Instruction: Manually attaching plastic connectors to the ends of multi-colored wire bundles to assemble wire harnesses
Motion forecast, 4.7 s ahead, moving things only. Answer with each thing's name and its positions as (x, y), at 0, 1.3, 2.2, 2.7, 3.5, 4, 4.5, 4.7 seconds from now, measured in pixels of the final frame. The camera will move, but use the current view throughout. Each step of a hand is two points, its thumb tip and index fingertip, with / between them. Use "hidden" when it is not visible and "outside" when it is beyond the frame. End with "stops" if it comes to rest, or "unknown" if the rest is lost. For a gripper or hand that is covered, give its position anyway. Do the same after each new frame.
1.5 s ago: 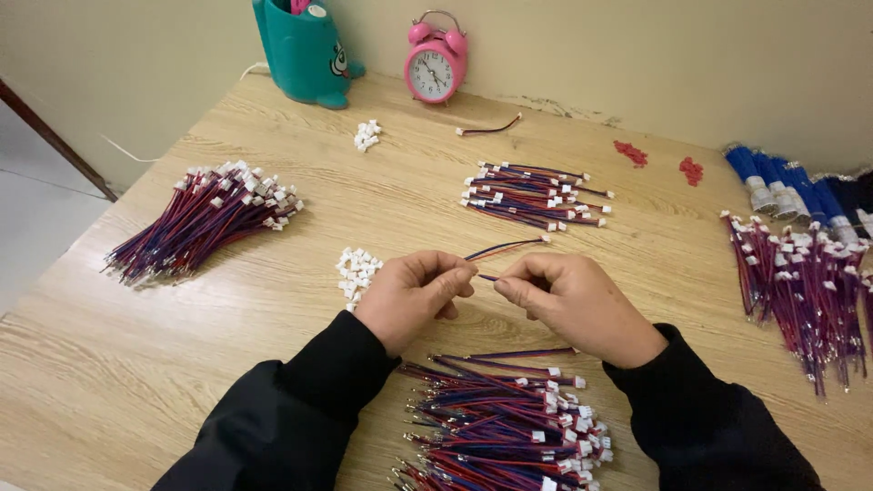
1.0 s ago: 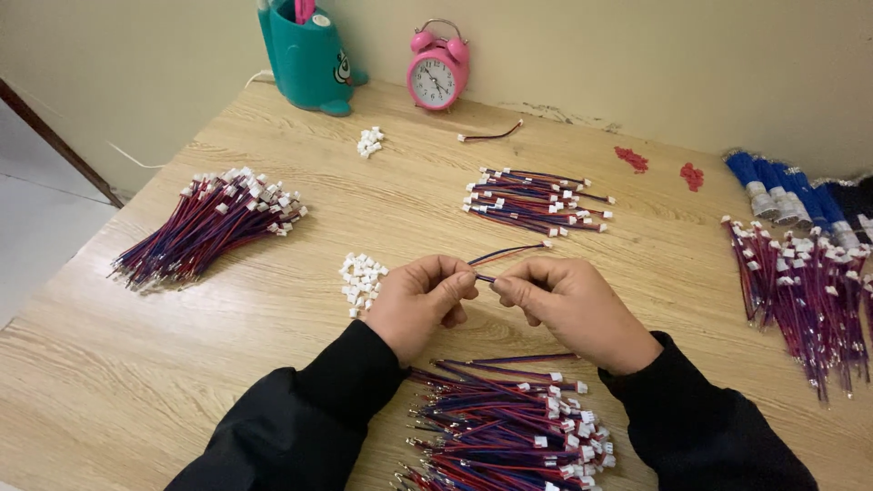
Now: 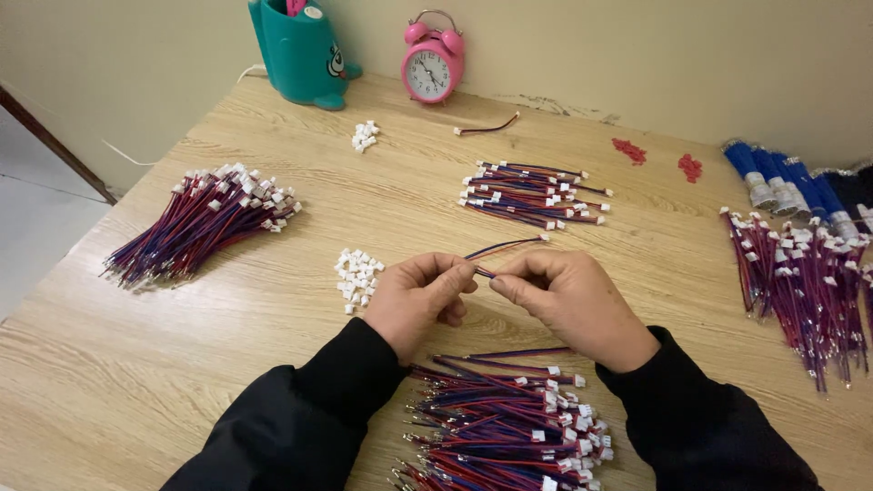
red and blue wire harness: (488, 274) (493, 293) (503, 267) (493, 281) (487, 284) stops
left hand: (470, 267)/(472, 273) (331, 310)/(328, 255) (410, 283)/(409, 253) (436, 270)/(433, 262) (469, 284)/(468, 279) stops

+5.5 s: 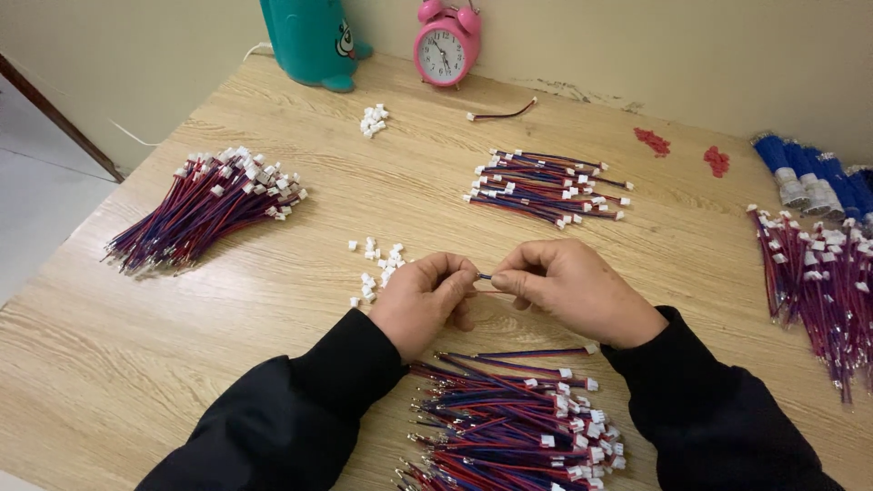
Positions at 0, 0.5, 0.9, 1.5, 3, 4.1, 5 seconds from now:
red and blue wire harness: (495, 281) (495, 283) (494, 283) (501, 281) (497, 280) (491, 275) (483, 266)
left hand: (469, 274)/(476, 278) (473, 276)/(479, 279) (472, 276)/(478, 279) (462, 266)/(471, 267) (468, 273)/(475, 266) (462, 264)/(468, 258) (460, 259)/(465, 254)
right hand: (499, 281)/(496, 283) (498, 288)/(498, 288) (498, 291)/(496, 292) (499, 276)/(500, 279) (496, 281)/(501, 281) (488, 275)/(477, 269) (486, 271)/(492, 275)

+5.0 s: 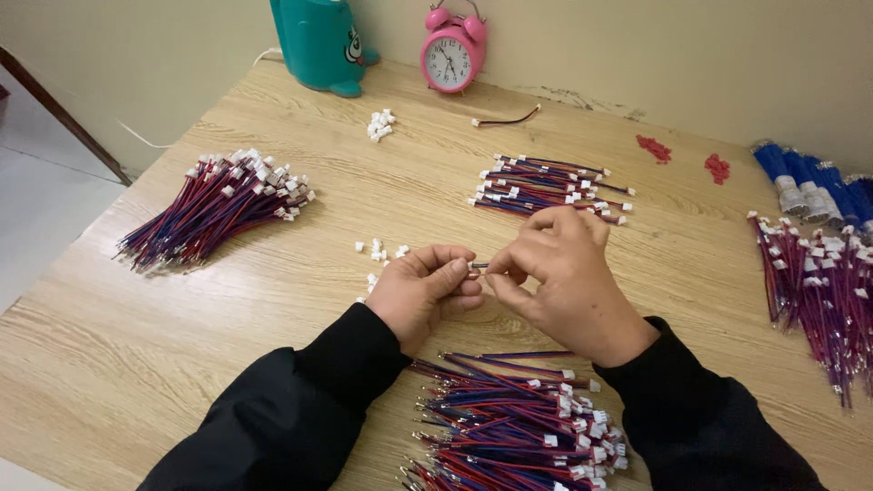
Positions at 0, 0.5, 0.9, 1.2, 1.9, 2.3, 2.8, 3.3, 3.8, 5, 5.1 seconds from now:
red and blue wire harness: (488, 267) (491, 269) (492, 270) (490, 269) (504, 255) (515, 249) stops
red and blue wire harness: (535, 355) (535, 355) (535, 355) (535, 355) (535, 355) (536, 354) (534, 309) (525, 303) (508, 293) (496, 275) (495, 276)
left hand: (464, 262)/(469, 257) (463, 264)/(470, 259) (464, 264)/(471, 260) (464, 264)/(469, 259) (472, 254)/(474, 247) (486, 280)/(497, 253) (530, 332)/(534, 290) (503, 306)/(509, 302) (476, 290)/(476, 287) (474, 271)/(480, 276) (479, 276)/(478, 272)
right hand: (490, 273)/(496, 277) (498, 271)/(500, 276) (498, 270)/(502, 276) (494, 269)/(497, 276) (498, 274)/(498, 253) (584, 364)/(585, 347) (560, 315)/(558, 312) (552, 307)/(545, 298) (545, 288)/(542, 267) (499, 274)/(493, 274) (499, 279)/(493, 266)

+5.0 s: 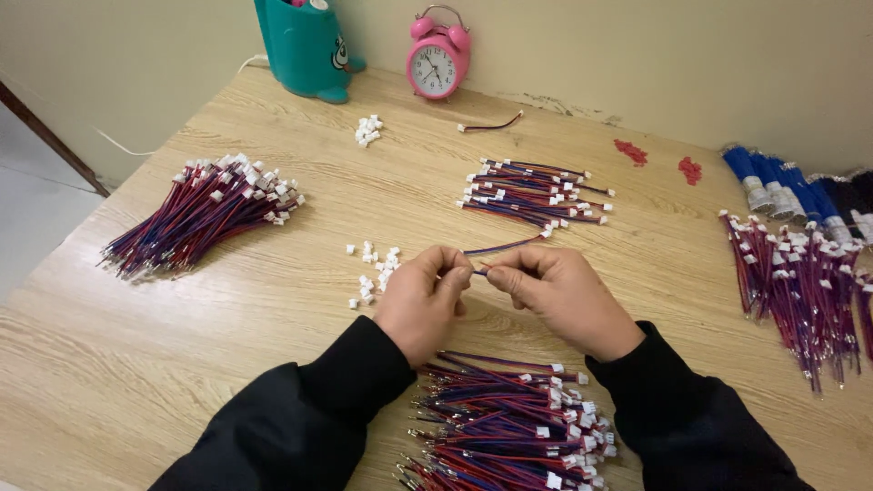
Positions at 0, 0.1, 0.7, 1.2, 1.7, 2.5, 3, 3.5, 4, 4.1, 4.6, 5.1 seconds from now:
red and blue wire harness: (486, 271) (485, 272) (497, 278) (494, 285) stops
left hand: (464, 270)/(470, 274) (469, 274)/(468, 270) (418, 241)/(411, 214) (355, 251)/(358, 242) (458, 265)/(466, 270) (462, 269)/(473, 276) (467, 271)/(472, 275) (472, 284)/(473, 277) (471, 279)/(472, 276) (471, 278)/(474, 274) (459, 268)/(461, 264) (462, 276)/(468, 272)
right hand: (488, 271)/(483, 271) (488, 275)/(482, 264) (494, 273)/(491, 279) (491, 279)/(487, 280) (491, 288)/(487, 286) (490, 290)/(491, 292) (491, 293)/(490, 292) (495, 295)/(489, 295) (491, 290)/(486, 294) (490, 289)/(489, 290) stops

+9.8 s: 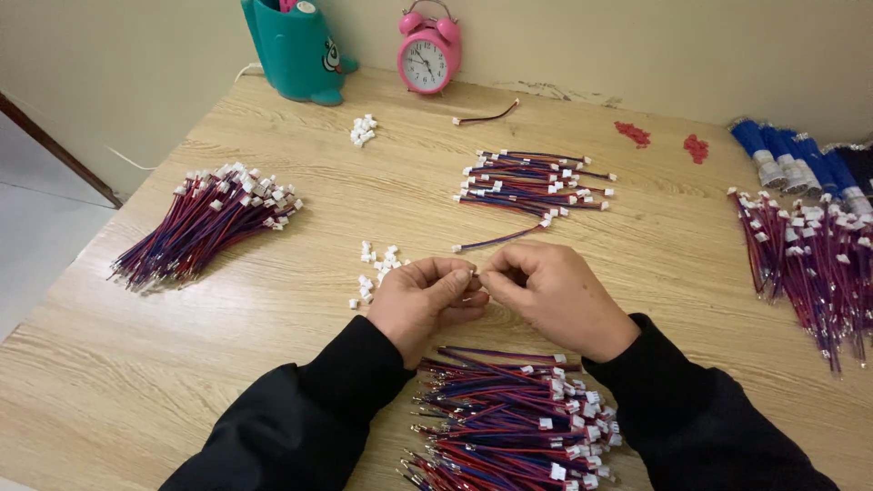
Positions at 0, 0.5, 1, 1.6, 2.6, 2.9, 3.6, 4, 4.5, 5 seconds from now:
red and blue wire harness: (502, 239) (502, 239) (502, 239) (502, 239) (502, 239) (502, 239) (502, 239) (502, 239) (502, 239) (488, 212)
red and blue wire harness: (488, 280) (481, 274) (480, 267) (481, 266) (526, 251) (524, 268) (524, 268) (524, 268) (514, 254) (502, 219)
red and blue wire harness: (503, 353) (503, 353) (503, 353) (503, 353) (503, 353) (503, 353) (516, 332) (510, 321) (490, 277) (482, 271)
small white plastic connector: (472, 271) (461, 267) (461, 267) (462, 267) (489, 244) (484, 253) (484, 253) (484, 253) (469, 249) (462, 213)
left hand: (468, 272)/(473, 272) (458, 262)/(460, 252) (457, 265)/(459, 245) (457, 266)/(460, 247) (457, 258)/(455, 237) (484, 285)/(483, 259) (500, 315)/(502, 289) (514, 334)/(511, 303) (477, 290)/(482, 282) (470, 277)/(475, 280)
right hand: (481, 277)/(482, 280) (478, 279)/(472, 283) (480, 271)/(482, 272) (485, 265)/(487, 270) (504, 253)/(509, 241) (530, 321)/(531, 312) (544, 342)/(552, 335) (544, 320)/(548, 325) (543, 261)/(548, 258) (536, 222)/(535, 211)

